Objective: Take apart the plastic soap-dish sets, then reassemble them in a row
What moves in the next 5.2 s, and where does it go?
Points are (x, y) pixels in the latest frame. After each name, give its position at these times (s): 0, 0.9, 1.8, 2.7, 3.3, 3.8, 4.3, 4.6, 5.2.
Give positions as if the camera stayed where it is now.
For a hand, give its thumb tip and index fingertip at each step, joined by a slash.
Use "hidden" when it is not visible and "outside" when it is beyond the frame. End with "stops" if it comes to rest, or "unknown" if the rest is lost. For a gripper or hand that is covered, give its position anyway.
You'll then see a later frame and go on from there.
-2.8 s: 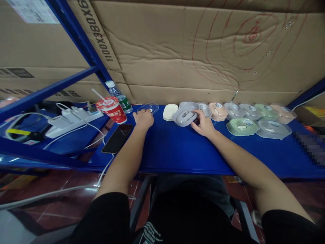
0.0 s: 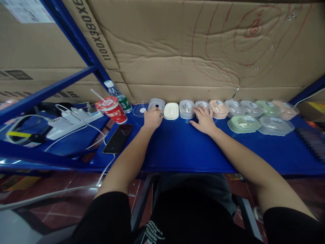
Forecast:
gray slotted soap dish: (156, 106) (157, 106) (158, 107) (159, 108) (161, 108) (162, 108) (163, 107) (161, 110) (161, 110)
clear plastic lid: (187, 108) (187, 108) (188, 109) (189, 113) (190, 113) (191, 115) (200, 104) (191, 111) (146, 99)
gray slotted soap dish: (187, 110) (187, 110) (188, 112) (189, 116) (189, 120) (189, 123) stops
left hand: (162, 116)/(164, 114) (161, 113)/(163, 115) (169, 120)/(159, 109) (167, 117)/(160, 112) (167, 116)/(160, 109) (167, 114)/(161, 109) (169, 111)/(164, 104) (185, 126)/(186, 114) (152, 106)/(148, 107)

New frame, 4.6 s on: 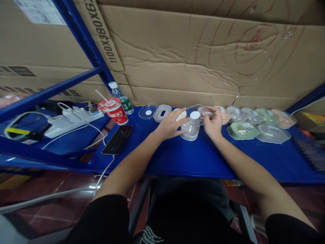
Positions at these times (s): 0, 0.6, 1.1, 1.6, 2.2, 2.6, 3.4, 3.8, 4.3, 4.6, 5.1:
clear plastic lid: (193, 116) (149, 102) (149, 109) stops
gray slotted soap dish: (190, 131) (190, 128) (190, 129) (189, 128) (191, 126) (191, 123) (192, 108) (176, 96) (163, 108) stops
cream soap-dish tray: hidden hidden hidden hidden hidden (190, 137) (190, 137) (190, 133) (190, 130) (188, 125) (180, 114)
left hand: (185, 130)/(187, 119) (154, 108)/(149, 109) (152, 114)/(148, 113) (154, 112)/(148, 111) (180, 127)/(177, 113) (179, 125)/(185, 119) (187, 129)/(179, 105) (174, 115)/(170, 113) (163, 116)/(158, 116) (162, 120)/(156, 116) (164, 120)/(157, 115)
right hand: (204, 113)/(208, 102) (191, 124)/(191, 113) (191, 125)/(190, 116) (185, 142)/(183, 128) (185, 133)/(184, 131) (188, 134)/(186, 127) (192, 117)/(191, 119) (187, 131)/(188, 127) (184, 141)/(186, 139) (184, 136)/(187, 136) (177, 121)/(180, 121)

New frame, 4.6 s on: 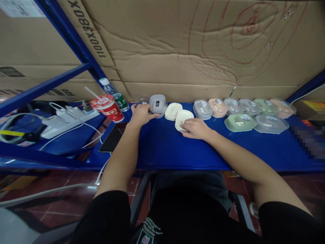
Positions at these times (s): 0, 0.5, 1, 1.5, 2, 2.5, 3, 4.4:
cream soap-dish tray: (184, 120) (176, 108) (172, 109) stops
clear plastic lid: (203, 108) (203, 108) (203, 108) (200, 108) (199, 110) (197, 105) (190, 121) (142, 105)
gray slotted soap dish: (203, 110) (203, 110) (203, 110) (200, 111) (198, 113) (196, 116) (193, 114) (196, 117)
left hand: (159, 116)/(152, 112) (161, 115)/(153, 111) (161, 116)/(152, 104) (161, 117)/(151, 102) (165, 115)/(153, 98) (177, 121)/(174, 106) (190, 138)/(189, 128) (141, 100)/(136, 97)
right hand: (181, 131)/(184, 131) (174, 116)/(177, 116) (172, 116)/(174, 112) (200, 116)/(201, 108) (199, 120)/(198, 110) (199, 117)/(200, 107) (209, 108)/(200, 109) (195, 127)/(196, 113)

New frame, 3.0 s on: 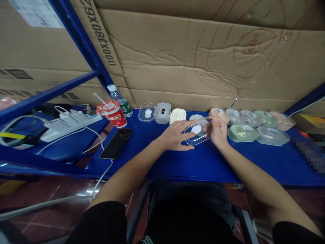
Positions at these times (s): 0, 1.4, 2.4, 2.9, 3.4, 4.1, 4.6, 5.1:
clear plastic lid: (196, 130) (147, 111) stops
gray slotted soap dish: (197, 122) (199, 125) (192, 133) (192, 131) (198, 128) (199, 120) (162, 105) (163, 107)
left hand: (194, 146)/(193, 136) (146, 107)/(141, 103) (193, 148)/(192, 118) (193, 148)/(192, 117) (187, 130)/(190, 121) (189, 134)/(186, 127) (163, 113)/(156, 110) (164, 116)/(157, 109)
right hand: (213, 118)/(204, 118) (198, 135)/(199, 121) (195, 144)/(192, 134) (195, 143)/(194, 134) (211, 129)/(204, 128) (217, 114)/(205, 111) (195, 138)/(192, 130) (198, 139)/(192, 133)

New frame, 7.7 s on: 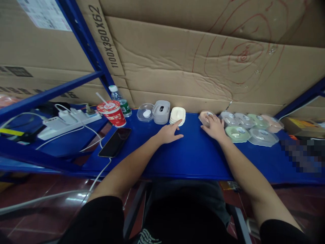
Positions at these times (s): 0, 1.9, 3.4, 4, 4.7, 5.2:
clear plastic lid: (207, 117) (146, 112) stops
peach slotted soap dish: (206, 119) (196, 133) (188, 133) (191, 125) (169, 95) (163, 106)
left hand: (182, 136)/(183, 121) (143, 111)/(137, 105) (184, 142)/(187, 125) (181, 128)/(180, 124) (167, 113)/(163, 111) (162, 115)/(158, 108)
right hand: (202, 126)/(205, 117) (195, 138)/(193, 125) (189, 141)/(186, 127) (196, 130)/(194, 120) (195, 131)/(192, 123) (197, 143)/(188, 140)

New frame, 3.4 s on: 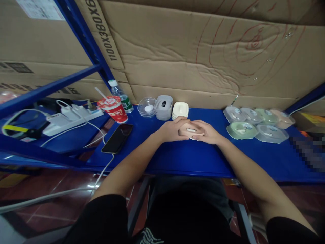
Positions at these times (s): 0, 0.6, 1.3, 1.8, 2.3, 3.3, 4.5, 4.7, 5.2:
peach slotted soap dish: (191, 129) (195, 121) (171, 88) (164, 101) stops
cream soap-dish tray: hidden (191, 134) (191, 134) (186, 136) (193, 118) (181, 108) stops
clear plastic lid: (243, 128) (243, 128) (243, 128) (243, 128) (243, 128) hidden (191, 127) (193, 124) (197, 122)
green slotted soap dish: (242, 131) (242, 131) (242, 131) (242, 131) (242, 131) (242, 131) (192, 130) stops
left hand: (187, 138)/(190, 121) (183, 124)/(183, 119) (169, 108)/(165, 106) (163, 110)/(159, 103) (166, 111)/(159, 101) (168, 112)/(157, 97) (189, 140)/(190, 127) (188, 133)/(190, 123) (189, 135)/(188, 123)
right hand: (192, 137)/(188, 122) (200, 125)/(198, 116) (198, 127)/(195, 119) (200, 139)/(191, 136) (199, 128)/(198, 126) (208, 123)/(210, 111) (194, 139)/(192, 122) (195, 132)/(196, 119) (212, 112)/(205, 118)

